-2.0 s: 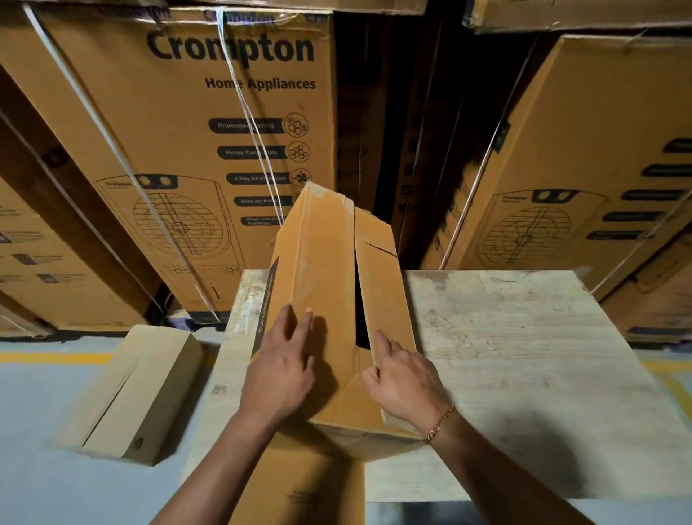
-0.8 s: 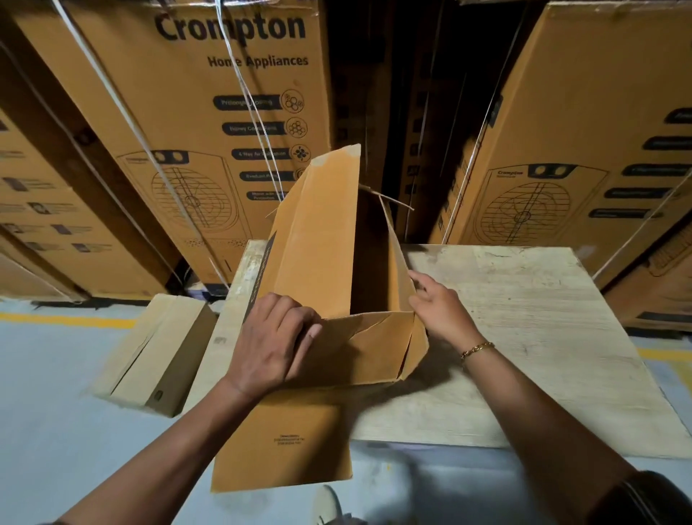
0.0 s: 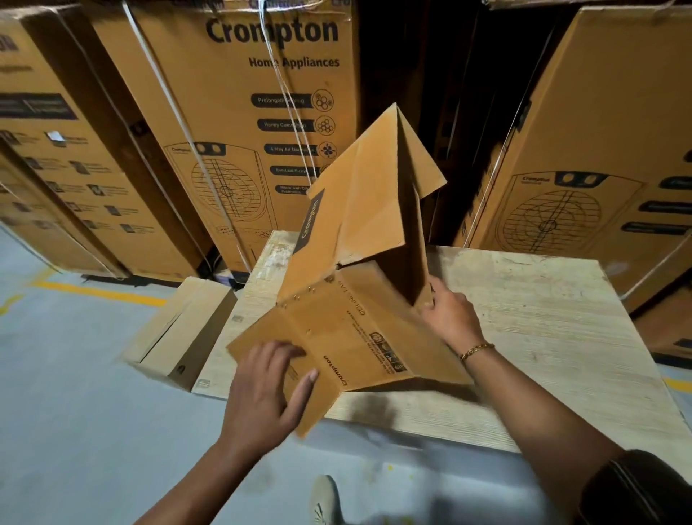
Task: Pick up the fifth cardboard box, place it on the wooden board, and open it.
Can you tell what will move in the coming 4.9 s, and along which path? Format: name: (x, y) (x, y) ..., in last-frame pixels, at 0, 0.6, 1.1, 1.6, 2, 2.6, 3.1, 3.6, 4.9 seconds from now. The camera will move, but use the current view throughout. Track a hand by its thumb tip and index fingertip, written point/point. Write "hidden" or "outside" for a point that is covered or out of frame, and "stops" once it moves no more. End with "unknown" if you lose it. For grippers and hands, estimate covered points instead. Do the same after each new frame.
orange-brown Crompton cardboard box: (346, 276) (367, 271) (388, 275) (390, 280) (398, 289) (393, 293) (399, 293) (421, 311) (194, 408)
left hand: (312, 370)/(301, 357) (374, 288)/(366, 288) (450, 340)/(442, 336) (363, 306)/(327, 288) (334, 315)/(298, 314) (330, 335)/(316, 355) (338, 336)/(328, 345) (342, 364)/(331, 377) outside
right hand: (424, 303)/(431, 273) (435, 352)/(443, 304) (474, 373)/(471, 378) (472, 360)/(469, 361) (495, 367)/(493, 375) (482, 359)/(501, 361) (494, 353)/(496, 356) (525, 379)/(524, 386) (321, 403)/(338, 419)

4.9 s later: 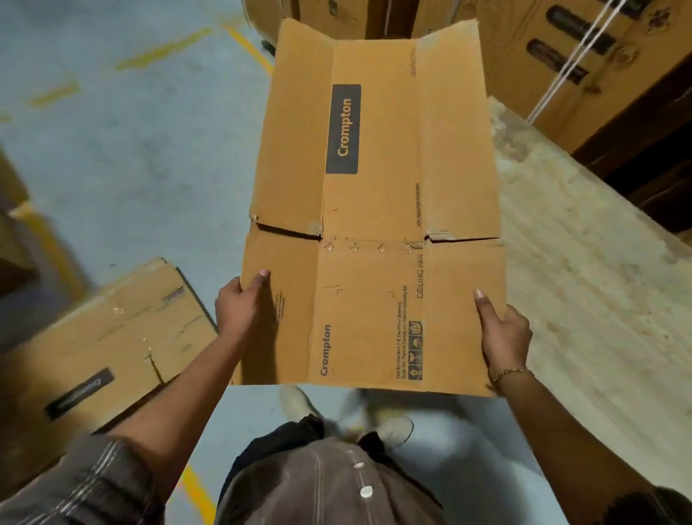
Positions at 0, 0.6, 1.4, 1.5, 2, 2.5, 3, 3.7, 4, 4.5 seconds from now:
orange-brown Crompton cardboard box: (373, 217) (31, 234) outside outside (41, 327) (84, 332) (119, 327) (120, 337) (113, 335) (65, 319)
left hand: (261, 267)/(260, 283) (36, 361)/(64, 368) (72, 391)/(99, 392) (75, 391)/(102, 393) (110, 377)/(130, 377) (146, 369)/(160, 372) (171, 356)/(179, 365) (174, 357)/(182, 368) (155, 333)/(147, 354) (108, 281)/(90, 295)
right hand: (481, 291)/(479, 313) (215, 209)/(237, 225) (56, 231)/(93, 221) (54, 238)/(88, 227) (75, 263)/(99, 252) (103, 278)/(118, 269) (143, 274)/(151, 266) (132, 285)/(131, 276) (139, 290)/(131, 281) (145, 249)/(150, 239)

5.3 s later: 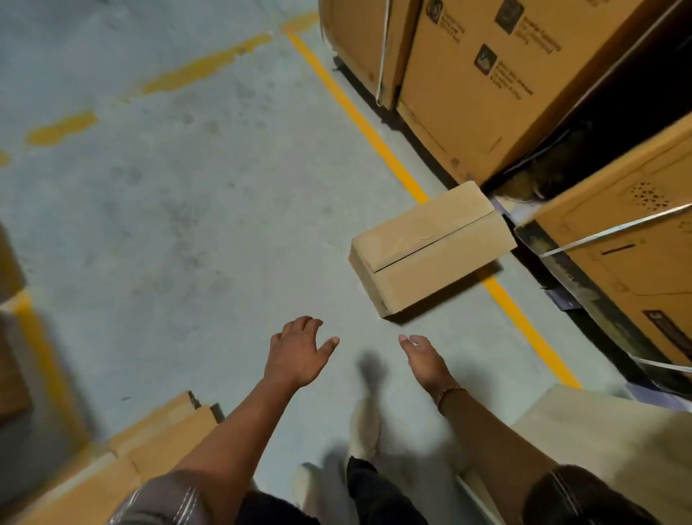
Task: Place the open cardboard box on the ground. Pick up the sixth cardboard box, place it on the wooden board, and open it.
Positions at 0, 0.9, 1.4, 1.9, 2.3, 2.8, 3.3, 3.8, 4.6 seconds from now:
plain tan cardboard box with orange tape: (432, 251) (433, 263) (426, 293) (523, 316) outside outside outside outside outside
left hand: (334, 335)/(320, 320) (392, 235)/(380, 232) (418, 239)/(406, 234) (665, 186)/(613, 175) unknown
right hand: (401, 337)/(404, 340) (420, 279)/(424, 298) (446, 303)/(444, 307) (683, 401)/(669, 424) unknown

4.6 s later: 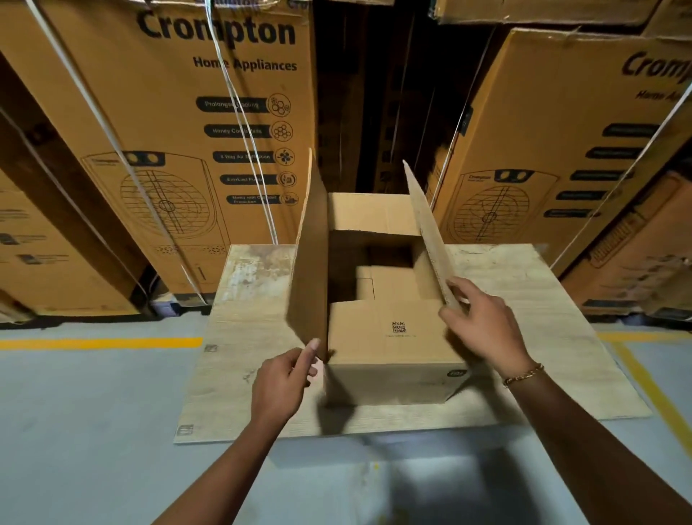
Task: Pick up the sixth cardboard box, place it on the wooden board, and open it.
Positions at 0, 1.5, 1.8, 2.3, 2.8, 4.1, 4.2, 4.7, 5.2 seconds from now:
plain tan cardboard box with orange tape: (384, 298) (405, 290) (403, 298) (397, 300) (397, 304) (376, 284) (375, 284) (377, 276) (396, 285)
left hand: (313, 338)/(314, 374) (313, 302)/(325, 311) (357, 354)/(325, 311) (367, 376)/(320, 312) (361, 330)/(320, 297) (333, 287)/(324, 240) (333, 287)/(325, 241) (336, 286)/(324, 241) (341, 325)/(322, 290)
right hand: (439, 307)/(447, 275) (461, 269)/(461, 290) (477, 366)/(449, 331) (449, 378)/(454, 364) (440, 324)/(442, 298) (382, 209)/(387, 195) (381, 208)/(387, 197) (413, 226)/(417, 202) (519, 267)/(510, 276)

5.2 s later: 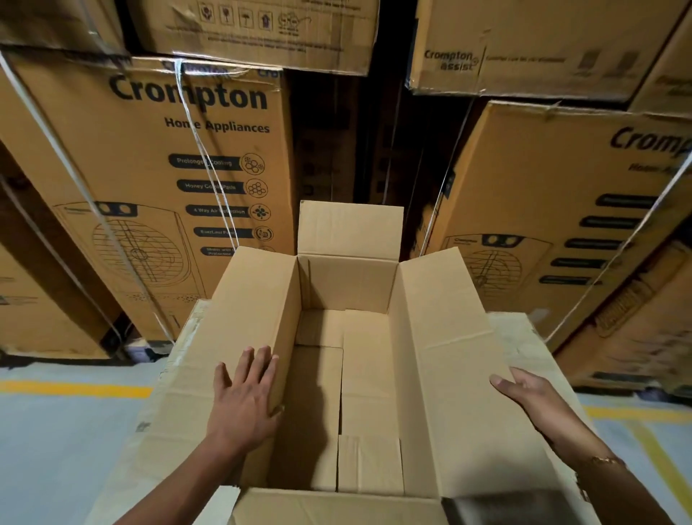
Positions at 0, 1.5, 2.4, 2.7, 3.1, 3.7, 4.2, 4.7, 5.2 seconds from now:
plain tan cardboard box with orange tape: (346, 379) (295, 396) (256, 376) (253, 371) (247, 376) (253, 386) (248, 394) (230, 418) (253, 428)
left hand: (281, 423)/(268, 373) (212, 435)/(181, 404) (168, 423)/(154, 390) (142, 426)/(133, 397) (176, 394)/(163, 375) (346, 404)/(308, 389) (310, 356)/(290, 358) (272, 335)/(267, 345) (294, 364)/(284, 366)
right hand: (485, 377)/(481, 377) (398, 402)/(396, 393) (314, 429)/(333, 384) (291, 407)/(306, 391) (278, 409)/(305, 404) (322, 428)/(311, 424) (296, 384)/(304, 421) (338, 450)/(353, 485) outside

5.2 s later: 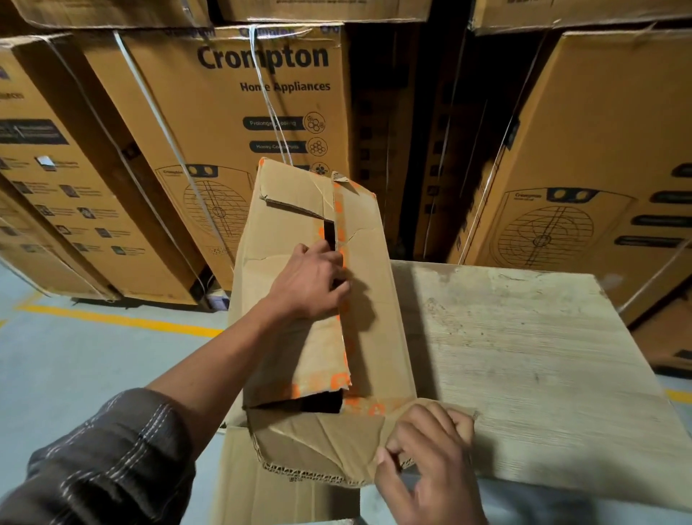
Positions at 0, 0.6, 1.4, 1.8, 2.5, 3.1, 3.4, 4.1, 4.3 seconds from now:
plain tan cardboard box with orange tape: (319, 319) (320, 318) (341, 318) (341, 316) (385, 307) (381, 316) (416, 331) (438, 308) (430, 308)
left hand: (351, 280)/(342, 286) (358, 291)/(340, 296) (382, 295)/(363, 299) (381, 299)/(358, 303) (398, 225)/(375, 253) (324, 230)/(337, 221) (432, 311)/(437, 311) (432, 328)/(425, 294) (381, 320)/(368, 289)
right hand: (380, 455)/(401, 463) (350, 374)/(377, 334) (363, 354)/(401, 311) (355, 350)/(396, 309) (481, 344)/(482, 332) (506, 375)/(516, 370) (535, 418)/(520, 397) (561, 397)/(556, 400) (542, 376)/(536, 380)

